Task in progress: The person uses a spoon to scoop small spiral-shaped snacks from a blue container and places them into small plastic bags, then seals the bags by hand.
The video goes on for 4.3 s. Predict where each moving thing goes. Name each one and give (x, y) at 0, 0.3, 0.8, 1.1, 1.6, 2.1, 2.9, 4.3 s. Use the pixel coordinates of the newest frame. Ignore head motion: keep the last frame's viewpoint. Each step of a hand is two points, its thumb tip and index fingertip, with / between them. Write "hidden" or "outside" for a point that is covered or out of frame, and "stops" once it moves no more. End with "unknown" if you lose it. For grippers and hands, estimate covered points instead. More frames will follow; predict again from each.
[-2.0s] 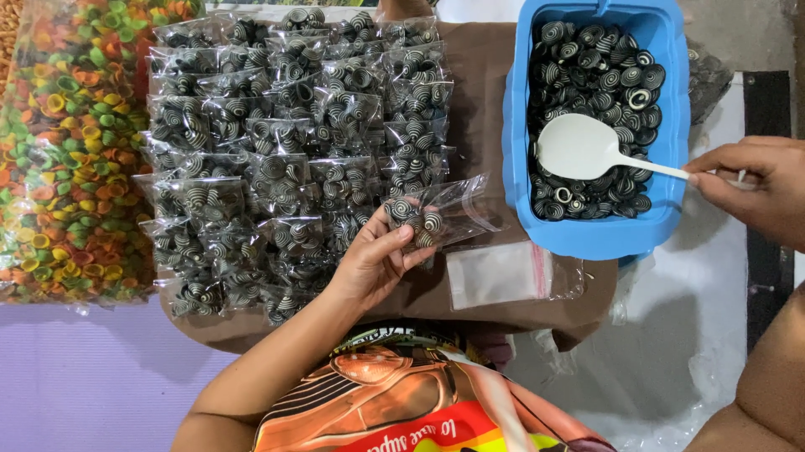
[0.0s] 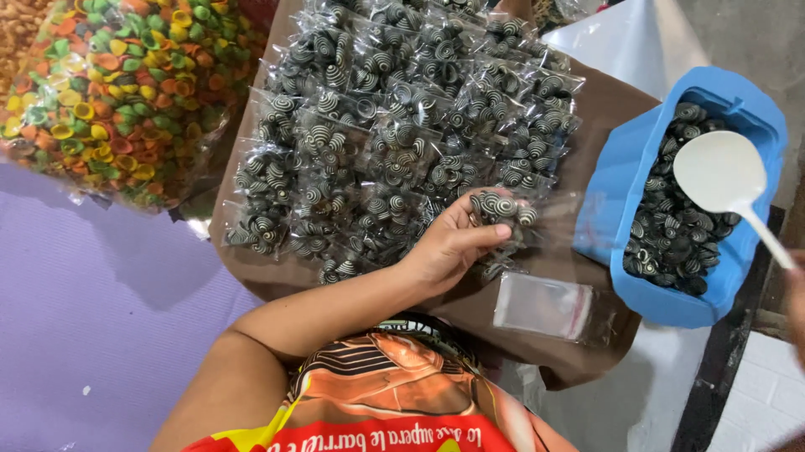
white plastic spoon: (742, 207) (681, 204) (755, 196) stops
small clear bag of spiral snacks: (509, 211) (504, 212) (523, 237) (519, 248) (522, 241) (516, 248) (533, 256) (546, 248)
left hand: (506, 230)/(507, 194) (502, 237)/(499, 189) (514, 266)/(513, 188) (516, 248)/(518, 238) (512, 253)/(515, 220) (504, 247)/(503, 228) (510, 266)/(522, 240) (516, 270)/(530, 251)
right hand: (792, 266)/(787, 256) (693, 258)/(709, 243) (544, 251)/(550, 247) (531, 257)/(540, 248) (533, 250)/(541, 242) (545, 256)/(552, 243) (556, 249)/(571, 248) (562, 263)/(566, 258)

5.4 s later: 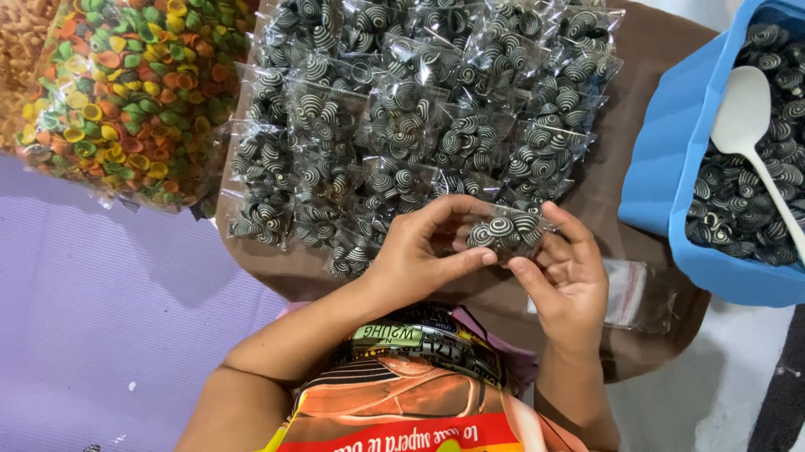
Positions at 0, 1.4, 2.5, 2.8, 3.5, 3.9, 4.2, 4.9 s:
small clear bag of spiral snacks: (508, 234) (537, 235) stops
small empty clear plastic bag: (629, 295) (629, 295) (629, 295) (629, 295) (629, 295) (629, 295) (635, 265) (661, 272)
left hand: (495, 259)/(488, 209) (508, 302)/(510, 273) (516, 303)/(526, 270) (556, 329)/(574, 308) (569, 322)/(611, 296) stops
right hand: (517, 261)/(552, 206) (520, 262)/(564, 223) (633, 265)/(666, 249) (704, 295)/(695, 277) (667, 287)/(676, 272) (661, 287)/(669, 277) (666, 287)/(679, 275) (717, 286)/(728, 284)

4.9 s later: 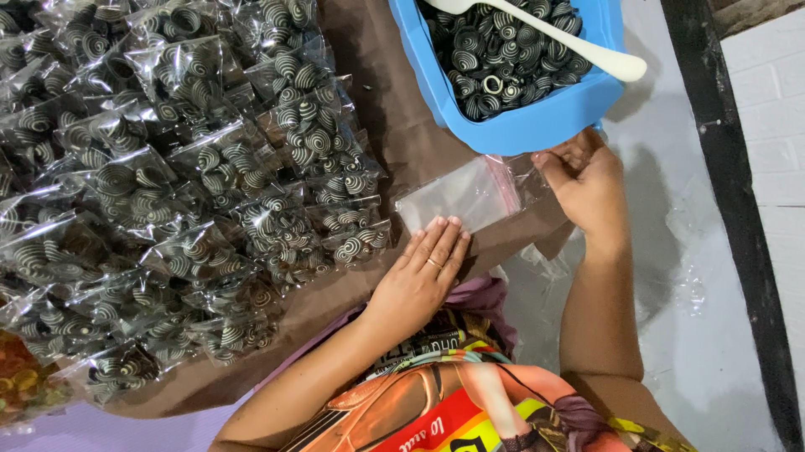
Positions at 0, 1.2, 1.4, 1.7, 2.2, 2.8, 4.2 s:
small empty clear plastic bag: (478, 191) (310, 291) (304, 271) (326, 272) (311, 293) (320, 310) (335, 283)
left hand: (455, 275)/(468, 236) (337, 304)/(338, 281) (320, 293)/(316, 268) (355, 294)/(334, 257) (330, 294)/(320, 287) (345, 297)/(330, 293) (333, 288)/(323, 278)
right hand: (549, 154)/(554, 148) (387, 248)/(379, 179) (401, 276)/(390, 191) (379, 285)/(373, 216) (391, 290)/(378, 220) (352, 301)/(346, 291) (371, 285)/(370, 282)

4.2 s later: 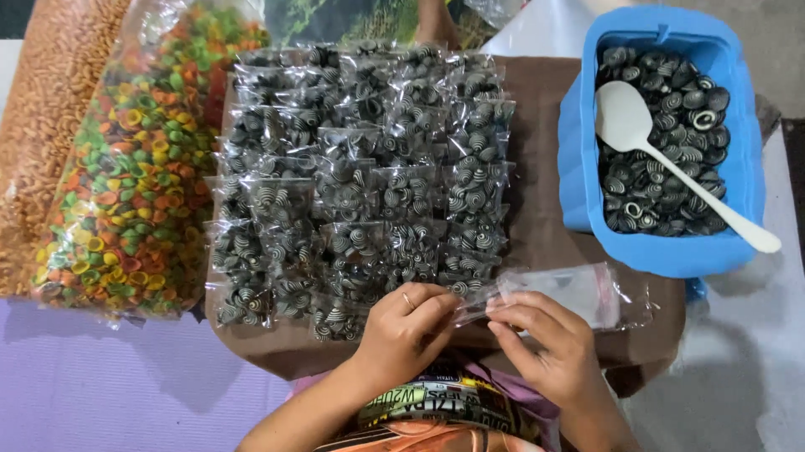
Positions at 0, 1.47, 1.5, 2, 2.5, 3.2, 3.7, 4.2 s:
white plastic spoon: (650, 151) (650, 151) (650, 151) (650, 151) (650, 151) (644, 143) (620, 141) (732, 71)
small empty clear plastic bag: (478, 304) (497, 288) (496, 287) (477, 305) (483, 310) (503, 280) (517, 257) (522, 264)
left hand: (457, 313)/(454, 300) (481, 351)/(463, 301) (496, 360)/(482, 308) (477, 304)/(482, 264) (486, 318)/(489, 270) (518, 305)/(516, 252) (521, 278)/(518, 233) (523, 285)/(522, 237)
right hand: (491, 322)/(491, 320) (514, 301)/(513, 291) (512, 300)/(511, 293) (499, 333)/(490, 317) (496, 334)/(494, 307) (686, 200)/(696, 174) (688, 172)/(683, 177) (790, 120)/(787, 99)

